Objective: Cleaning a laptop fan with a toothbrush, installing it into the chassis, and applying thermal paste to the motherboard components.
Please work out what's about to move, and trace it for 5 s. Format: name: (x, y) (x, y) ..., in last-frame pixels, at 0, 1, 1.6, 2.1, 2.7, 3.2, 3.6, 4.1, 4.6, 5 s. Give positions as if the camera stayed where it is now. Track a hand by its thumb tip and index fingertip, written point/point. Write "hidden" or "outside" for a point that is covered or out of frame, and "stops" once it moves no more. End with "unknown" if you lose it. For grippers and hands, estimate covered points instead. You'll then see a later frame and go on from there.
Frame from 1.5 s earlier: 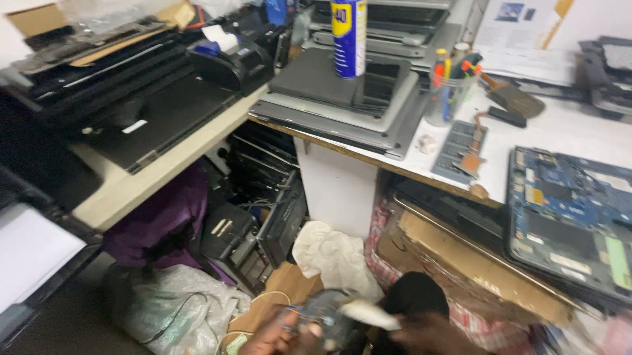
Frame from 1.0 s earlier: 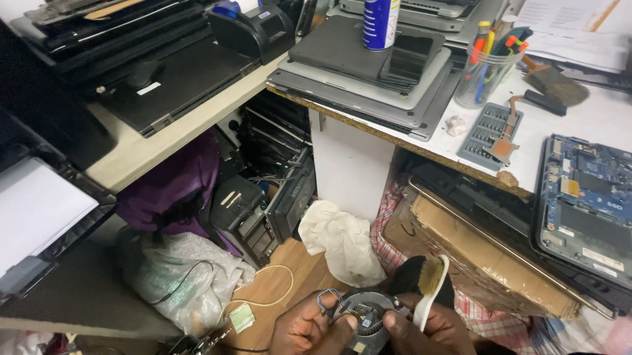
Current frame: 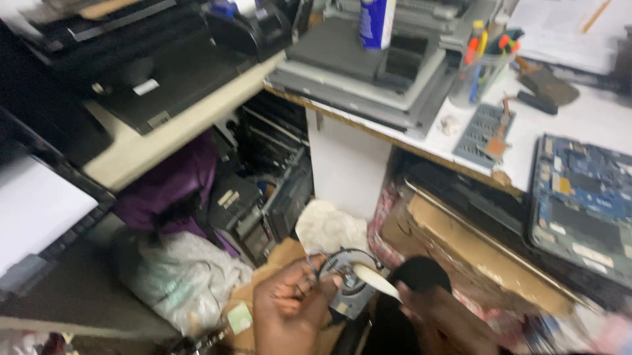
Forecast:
laptop cooling fan: (348, 279) (379, 190) (366, 221) (354, 243) (360, 271) (360, 256) (376, 257) (369, 263) (351, 272) (365, 284)
white toothbrush: (385, 286) (403, 200) (412, 235) (428, 276) (403, 272) (428, 280) (385, 282) (382, 288) (425, 291) (406, 299)
left hand: (340, 279)/(330, 260) (368, 184)/(362, 159) (358, 218)/(349, 192) (342, 237)/(345, 215) (356, 278)/(362, 235) (362, 259)/(347, 226) (356, 248)/(354, 241) (344, 264)/(336, 266) (328, 269)/(325, 266) (351, 283)/(345, 274)
right hand: (408, 302)/(396, 294) (415, 216)/(414, 218) (424, 252)/(422, 242) (429, 287)/(432, 267) (433, 279)/(419, 280) (428, 291)/(432, 280) (402, 289)/(393, 294) (396, 289)/(396, 310) (442, 298)/(437, 305) (416, 302)/(420, 296)

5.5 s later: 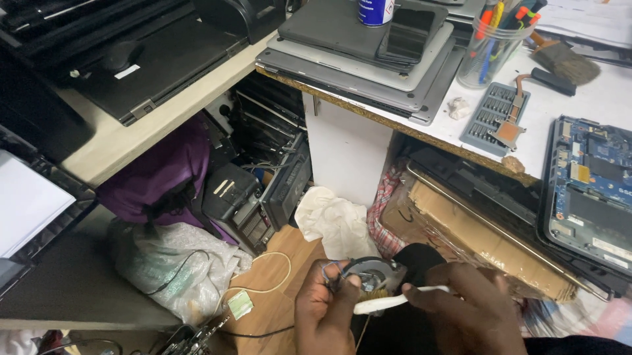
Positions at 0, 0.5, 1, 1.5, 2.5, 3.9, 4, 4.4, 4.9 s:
laptop cooling fan: (371, 278) (376, 275) (377, 249) (397, 249) (555, 239) outside outside outside outside
white toothbrush: (399, 300) (395, 295) (398, 268) (431, 257) outside outside outside outside outside
left hand: (356, 277)/(353, 269) (361, 273)/(361, 267) (358, 249)/(362, 247) (383, 249)/(384, 246) (498, 180)/(527, 197) outside outside outside outside
right hand: (407, 299)/(409, 304) (416, 299)/(400, 299) (423, 271)/(403, 270) (466, 262)/(444, 268) (599, 232)/(587, 232) outside outside outside outside

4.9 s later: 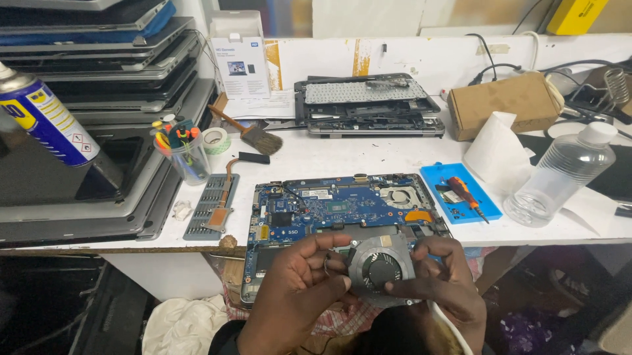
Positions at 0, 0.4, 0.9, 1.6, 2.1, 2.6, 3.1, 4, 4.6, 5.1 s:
laptop cooling fan: (381, 269) (368, 261) (323, 294) outside outside outside outside outside outside outside
white toothbrush: (446, 323) (430, 322) (362, 329) outside outside outside outside outside outside outside
left hand: (350, 279)/(353, 242) (353, 273)/(354, 240) (294, 288)/(302, 264) outside outside outside outside outside outside outside
right hand: (378, 286)/(389, 285) (383, 291)/(387, 279) (375, 338)/(370, 326) outside outside outside outside outside unknown

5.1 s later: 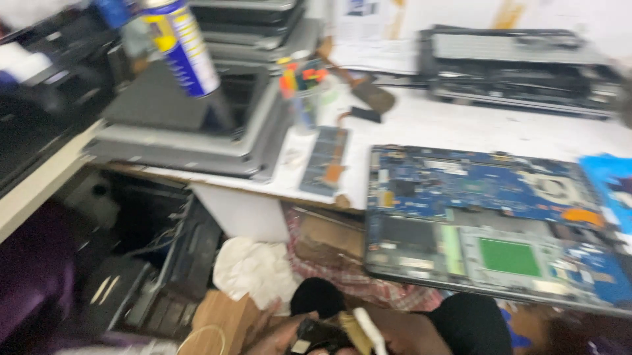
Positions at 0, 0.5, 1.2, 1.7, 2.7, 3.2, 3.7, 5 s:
laptop cooling fan: (318, 337) (521, 261) (568, 181) (551, 181) stops
white toothbrush: (369, 332) (627, 222) outside outside outside outside outside (552, 123)
left hand: (312, 340)/(319, 312) (521, 232)/(538, 214) (535, 156)/(563, 134) (545, 193)/(551, 153) (542, 192)/(538, 162) (541, 195)/(538, 165) (528, 169)/(535, 126) (430, 168)/(439, 145)
right hand: (339, 350)/(328, 326) (583, 248)/(540, 229) (631, 179)/(615, 172) (609, 187)/(598, 179) outside/(614, 181) (628, 191)/(597, 181) outside (556, 138)/(558, 132)

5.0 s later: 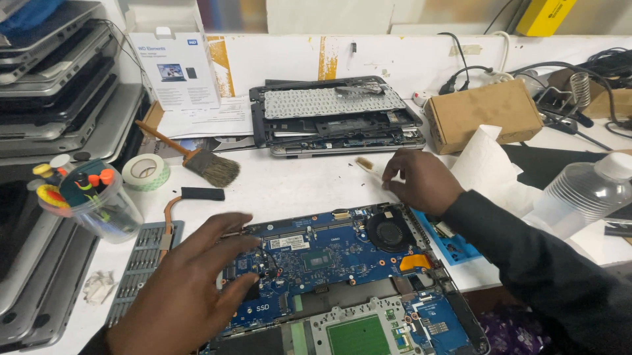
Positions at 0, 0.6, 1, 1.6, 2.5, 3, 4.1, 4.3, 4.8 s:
white toothbrush: (376, 174) (387, 181) stops
left hand: (253, 276)/(259, 245) (327, 238)/(337, 209) (349, 232)/(355, 220) (353, 223)/(358, 220) (353, 220)/(358, 225) (355, 218)/(354, 230) (355, 222)/(357, 230) (362, 226)/(355, 229) (357, 215)/(346, 225)
right hand: (383, 187)/(384, 181) (395, 220)/(385, 222) (370, 240)/(365, 236) (372, 228)/(369, 227) (367, 228)/(370, 230) (367, 234)/(372, 239) (375, 233)/(365, 234) (378, 230)/(360, 232) (374, 221)/(370, 226)

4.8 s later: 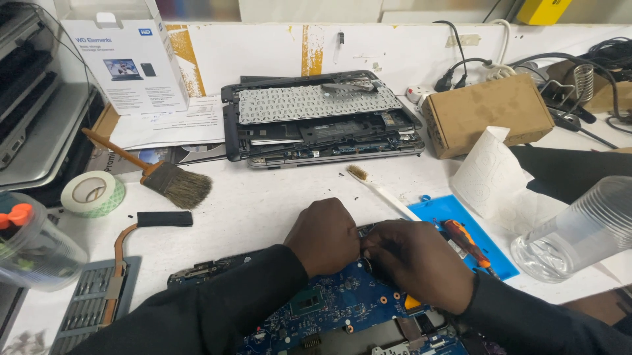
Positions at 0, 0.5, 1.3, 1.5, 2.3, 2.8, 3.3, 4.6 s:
left hand: (349, 239)/(335, 253) (352, 242)/(339, 255) (342, 229)/(337, 244) (350, 231)/(344, 247) (354, 239)/(346, 249) (352, 250)/(354, 258) outside outside/(425, 277)
right hand: (370, 249)/(364, 254) (367, 248)/(362, 253) (361, 247)/(352, 254) (371, 243)/(360, 245) (393, 239)/(380, 228) (467, 256)/(463, 250) (496, 316)/(482, 297) (464, 259)/(477, 209)

